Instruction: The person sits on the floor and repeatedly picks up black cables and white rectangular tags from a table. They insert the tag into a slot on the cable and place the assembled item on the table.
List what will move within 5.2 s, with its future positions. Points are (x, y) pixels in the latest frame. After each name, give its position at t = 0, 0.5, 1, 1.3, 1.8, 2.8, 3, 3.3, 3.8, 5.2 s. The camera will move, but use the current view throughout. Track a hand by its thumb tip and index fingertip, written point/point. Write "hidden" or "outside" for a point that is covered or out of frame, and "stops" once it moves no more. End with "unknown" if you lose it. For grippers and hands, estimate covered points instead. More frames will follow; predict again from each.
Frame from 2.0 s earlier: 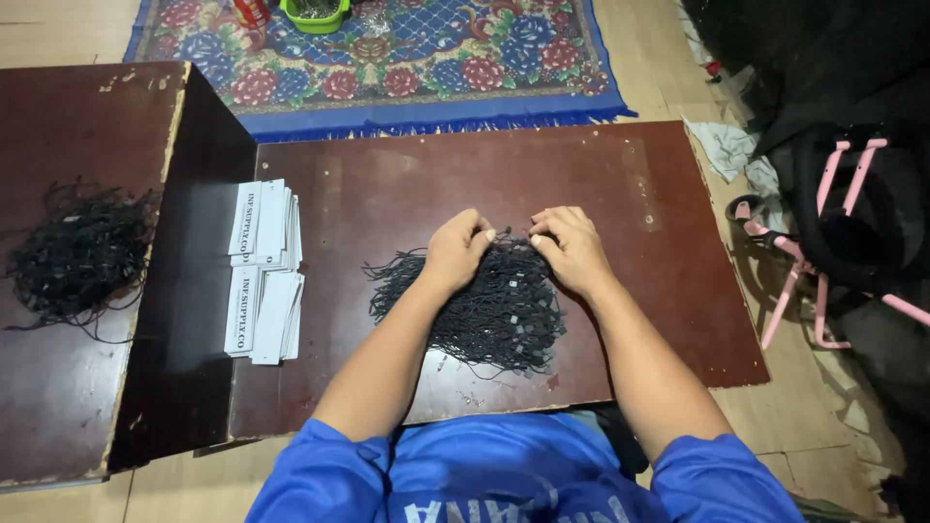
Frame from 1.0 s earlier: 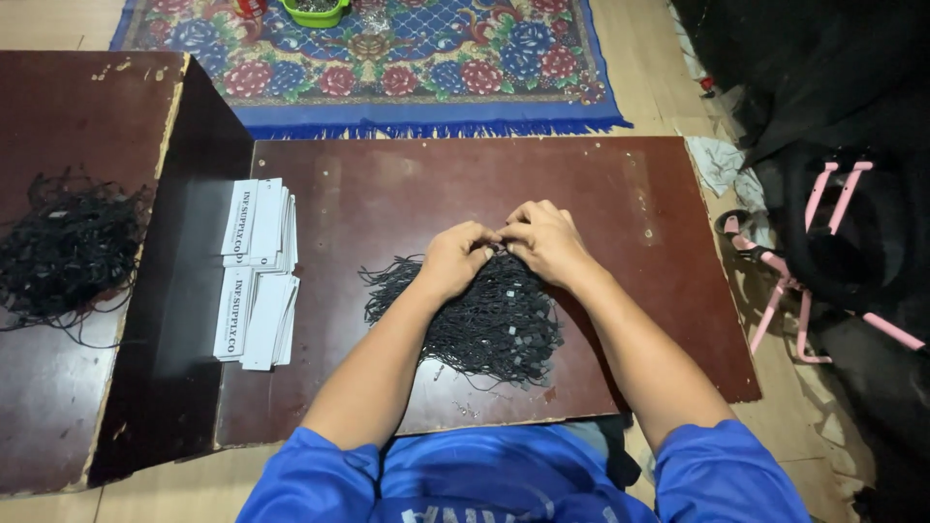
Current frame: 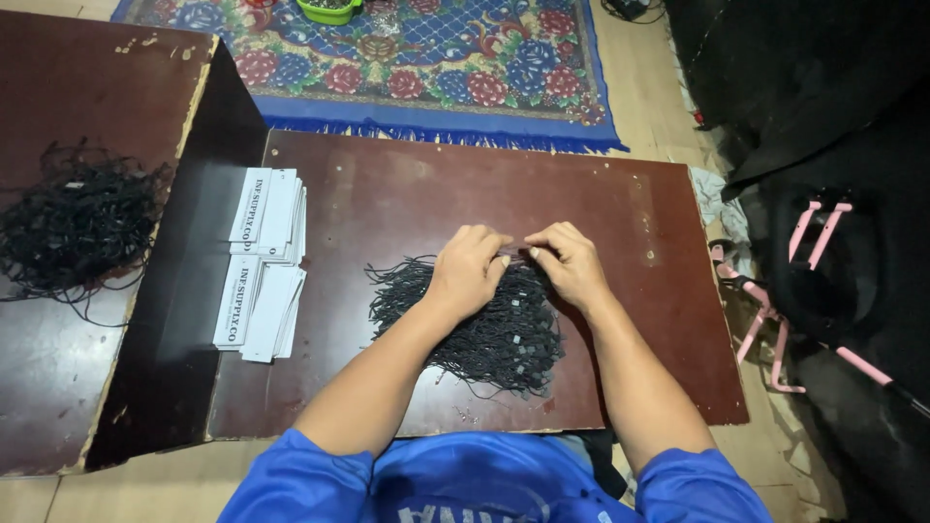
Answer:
black string loop: (517, 248) (523, 239) (502, 230) (506, 249) (511, 263) (465, 261) (464, 261) (461, 262) (456, 262) hidden
white rectangular tag: hidden hidden hidden hidden hidden hidden hidden (279, 192) (367, 183) (466, 269)
left hand: (505, 258)/(509, 243) (492, 242)/(493, 243) (439, 215)/(440, 215) (468, 228)/(460, 231) (512, 252)/(489, 267) (281, 218)/(275, 227) (272, 218)/(275, 228) (259, 211)/(265, 220) (351, 213)/(353, 194) (472, 259)/(478, 230)
right hand: (532, 251)/(527, 245) (552, 235)/(548, 231) (569, 234)/(564, 226) (553, 244)/(548, 230) (511, 261)/(509, 263) (513, 250)/(510, 248) (508, 253)/(507, 251) (506, 256)/(503, 254) (489, 249)/(488, 247) (483, 238)/(482, 239)

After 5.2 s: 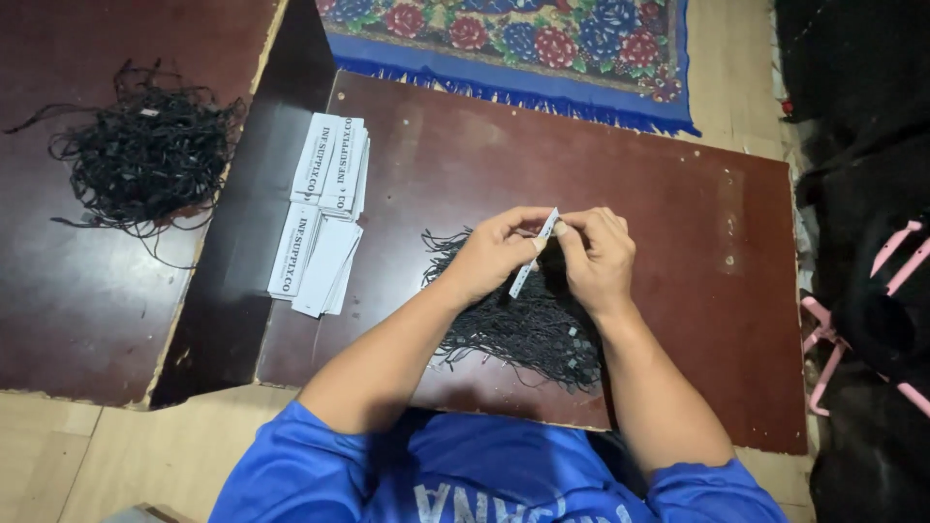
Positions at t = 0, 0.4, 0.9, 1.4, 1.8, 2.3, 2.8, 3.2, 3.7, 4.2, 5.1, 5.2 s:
black string loop: hidden hidden hidden hidden (550, 204) (562, 213) (544, 199) (530, 195) (482, 207) stops
white rectangular tag: (533, 253) (534, 254) (519, 271) (514, 278) (572, 171) (604, 168) (589, 171) (579, 172) (576, 172) (487, 134) (494, 139) (494, 139)
left hand: (542, 242)/(551, 212) (541, 248)/(551, 219) (534, 233)/(533, 238) (528, 227)/(528, 240) (460, 175)/(465, 180) (478, 189)/(479, 184) (483, 196)/(483, 188) (469, 193)/(464, 187) (555, 238)/(563, 204) (516, 197)/(489, 156) (477, 209)/(473, 184) (478, 213)/(477, 188)
right hand: (558, 222)/(558, 222) (558, 226)/(559, 230) (541, 243)/(545, 248) (542, 242)/(536, 230) (594, 207)/(592, 204) (623, 202)/(630, 193) (578, 218)/(578, 194) (579, 214)/(585, 188) (600, 201)/(601, 186) stops

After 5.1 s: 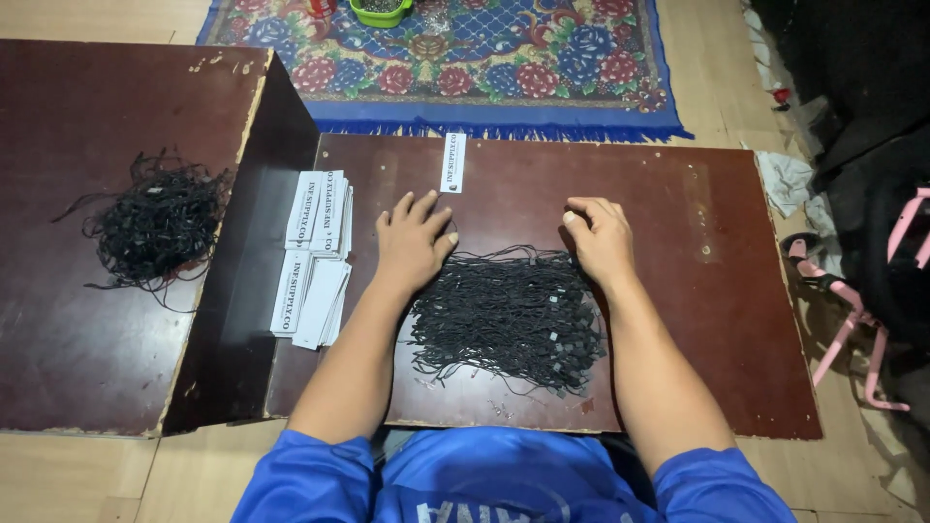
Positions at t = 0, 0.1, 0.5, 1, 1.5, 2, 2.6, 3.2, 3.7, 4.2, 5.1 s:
black string loop: hidden hidden hidden hidden hidden hidden (496, 251) (515, 251) (513, 255) (521, 236) (498, 262)
left hand: (454, 236)/(448, 214) (456, 239)/(453, 217) (442, 226)/(433, 202) (442, 228)/(433, 193) (467, 228)/(457, 196) (356, 215)/(333, 212) (415, 209)/(408, 198) (495, 273)/(495, 259) (514, 282)/(519, 243) (469, 239)/(469, 236) (498, 258)/(504, 227)
right hand: (568, 216)/(568, 204) (568, 217)/(568, 204) (568, 218)/(568, 205) (567, 219)/(567, 205) (564, 219)/(563, 207) (563, 221)/(562, 208) (530, 262)/(530, 259) (536, 265)/(545, 262) (521, 251)/(521, 254) (578, 221)/(574, 233) (491, 275)/(488, 258)

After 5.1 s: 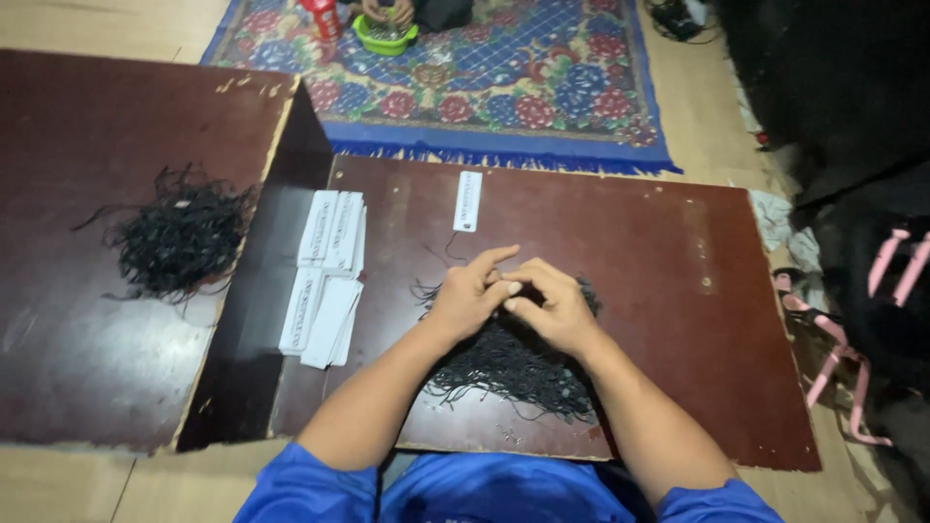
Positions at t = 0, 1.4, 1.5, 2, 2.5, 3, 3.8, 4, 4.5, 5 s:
black string loop: (511, 288) (488, 283) (490, 283) (493, 280) (492, 280) (510, 281) (509, 279) (508, 279) (522, 281) (515, 279)
white rectangular tag: hidden (350, 209) (355, 207) (344, 190) (370, 195) (490, 257) (498, 263) (484, 269) (502, 300) (493, 311)
left hand: (510, 284)/(517, 253) (348, 229)/(341, 231) (346, 222)/(343, 229) (334, 210)/(335, 218) (366, 220)/(361, 224) (474, 268)/(476, 254) (492, 264)/(490, 232) (481, 249)/(480, 221) (511, 279)/(521, 263) (510, 281)/(514, 279)
right hand: (505, 300)/(502, 284) (518, 284)/(521, 290) (518, 284)/(521, 290) (519, 284)/(521, 290) (518, 284)/(520, 291) (527, 272)/(529, 280) (527, 280)/(527, 283) (526, 279)/(525, 285) (531, 275)/(530, 283) (520, 286)/(521, 290)

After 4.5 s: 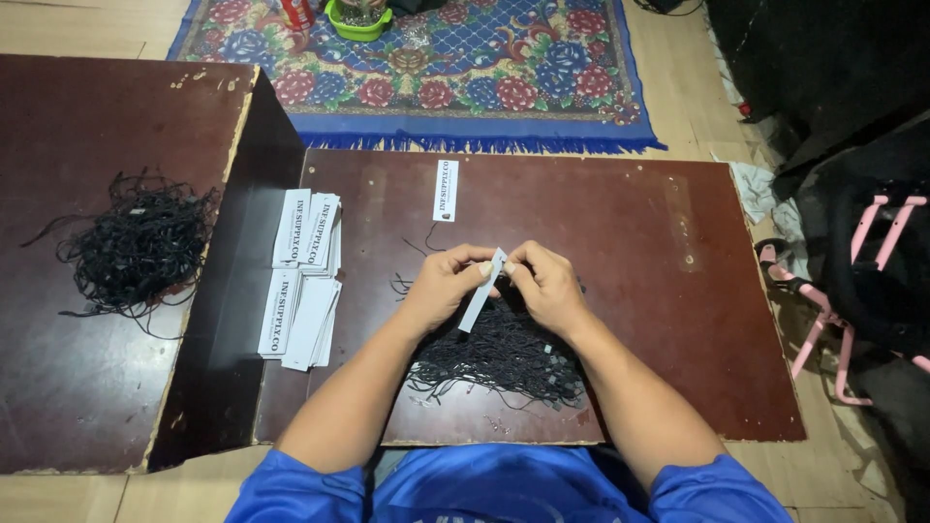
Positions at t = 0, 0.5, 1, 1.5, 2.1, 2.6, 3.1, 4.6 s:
black string loop: (503, 270) (495, 268) (491, 265) (467, 250) (500, 246) (525, 262) (511, 249) (466, 230)
white rectangular tag: (482, 291) (475, 302) (474, 302) (494, 225) (564, 191) (546, 197) (507, 202) (474, 193)
left hand: (491, 268)/(500, 252) (491, 270)/(496, 268) (484, 263)/(488, 268) (384, 213)/(389, 218) (450, 243)/(453, 247) (491, 285)/(499, 275) (471, 263)/(477, 253) (441, 245)/(447, 228)
right hand: (511, 263)/(511, 271) (501, 275)/(502, 279) (505, 275)/(503, 270) (525, 252)/(525, 252) (564, 227)/(574, 226) (553, 235)/(560, 231) (540, 222)/(532, 219) (552, 232)/(550, 226)

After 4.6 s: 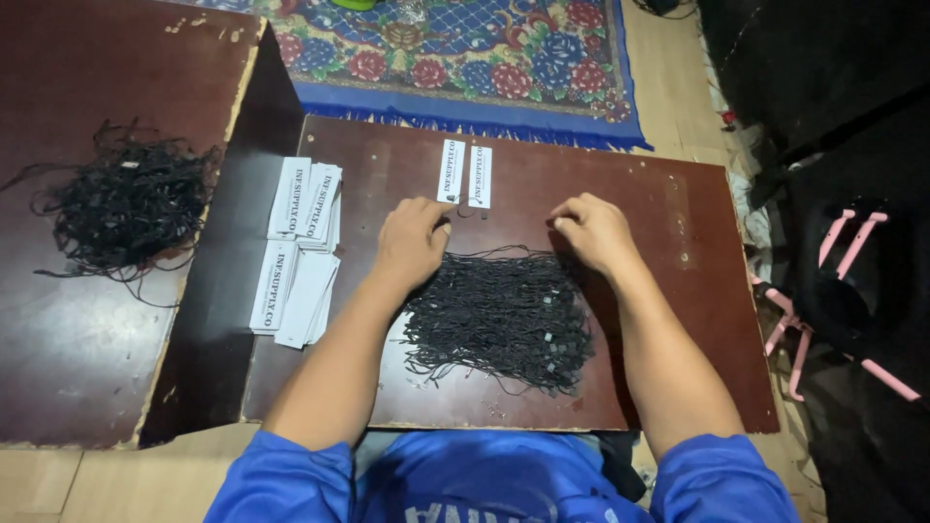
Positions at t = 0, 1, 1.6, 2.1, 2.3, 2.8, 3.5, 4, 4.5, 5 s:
black string loop: hidden (525, 249) (531, 247) (542, 248) (546, 246) (542, 243) (545, 243) (552, 244) (519, 234) (517, 260)
left hand: (445, 228)/(452, 211) (488, 270)/(494, 252) (490, 264)/(498, 249) (518, 271)/(527, 243) (532, 268)/(536, 242) (526, 270)/(524, 256) (530, 255)/(534, 222) (525, 254)/(519, 257) (469, 218)/(463, 222) (514, 255)/(504, 263)
right hand: (557, 222)/(554, 216) (559, 257)/(565, 251) (566, 249)/(570, 242) (565, 248)/(559, 242) (563, 250)/(558, 234) (561, 247)/(567, 246) (562, 245)/(556, 240) (581, 238)/(574, 231) (578, 248)/(565, 242) (512, 275)/(510, 254)

